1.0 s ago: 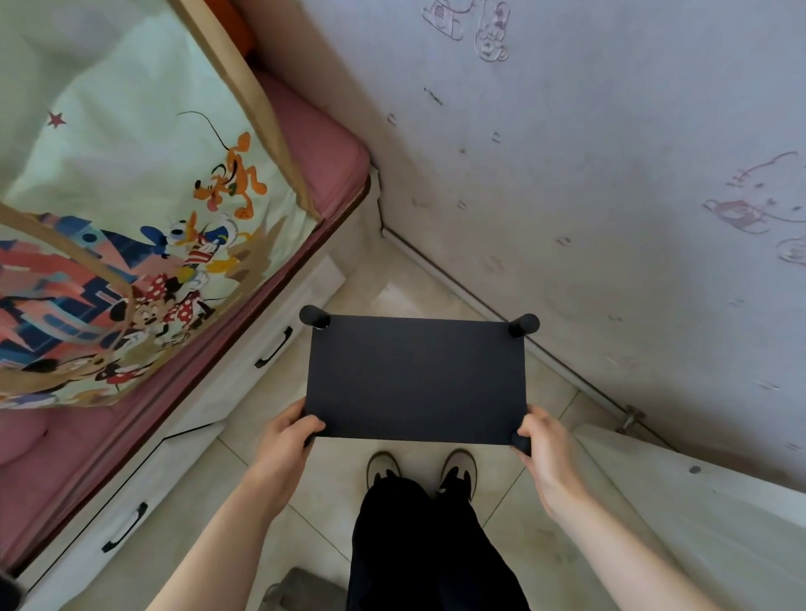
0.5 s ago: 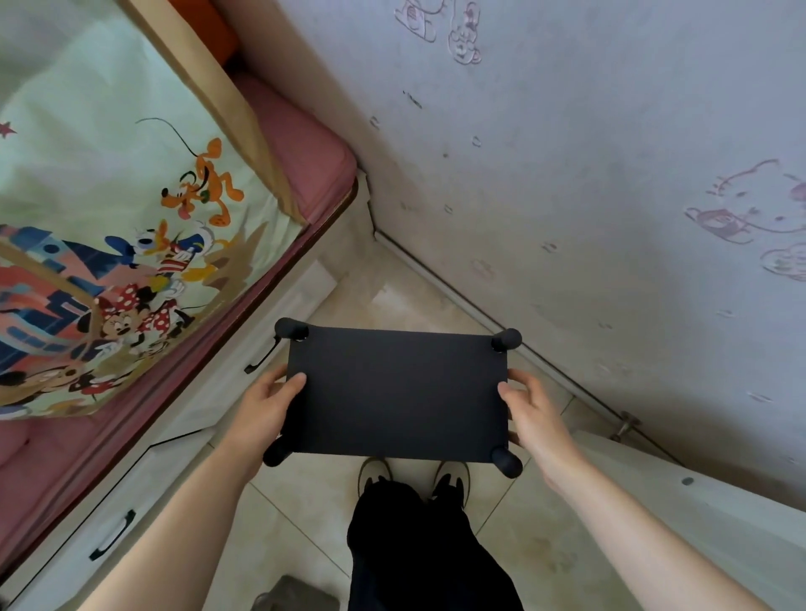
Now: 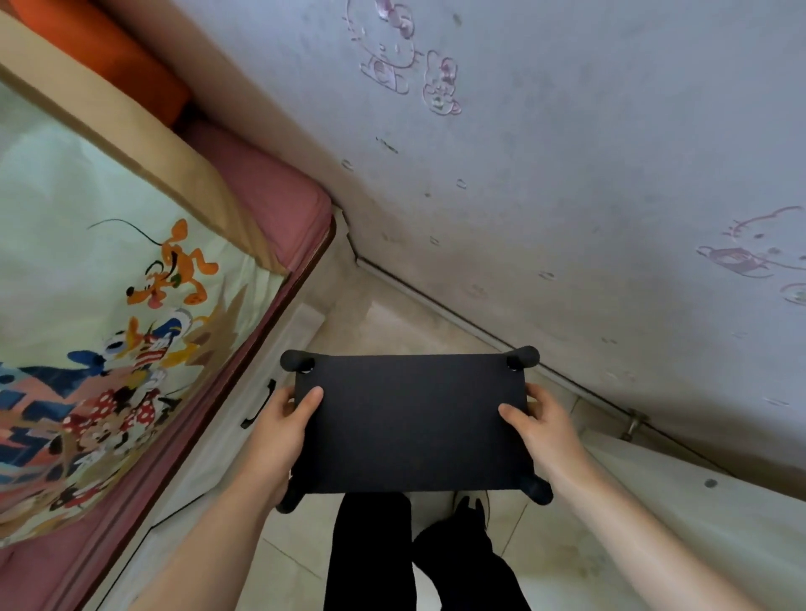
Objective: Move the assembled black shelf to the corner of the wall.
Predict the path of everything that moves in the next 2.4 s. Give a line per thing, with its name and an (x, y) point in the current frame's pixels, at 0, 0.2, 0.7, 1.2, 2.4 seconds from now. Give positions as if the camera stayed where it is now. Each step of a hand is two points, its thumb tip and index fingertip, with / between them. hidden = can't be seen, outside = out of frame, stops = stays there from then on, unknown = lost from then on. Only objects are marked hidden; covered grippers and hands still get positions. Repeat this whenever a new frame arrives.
black shelf with corner posts: (413, 423) (412, 383) (409, 302) (402, 281) (388, 276)
left hand: (317, 383)/(312, 379) (317, 332)/(321, 335) (324, 228)/(330, 247) (334, 195)/(332, 215) (281, 265)/(283, 257)
right hand: (502, 401)/(511, 384) (503, 375)/(507, 359) (499, 306)/(499, 304) (497, 298)/(496, 299) (458, 360)/(442, 362)

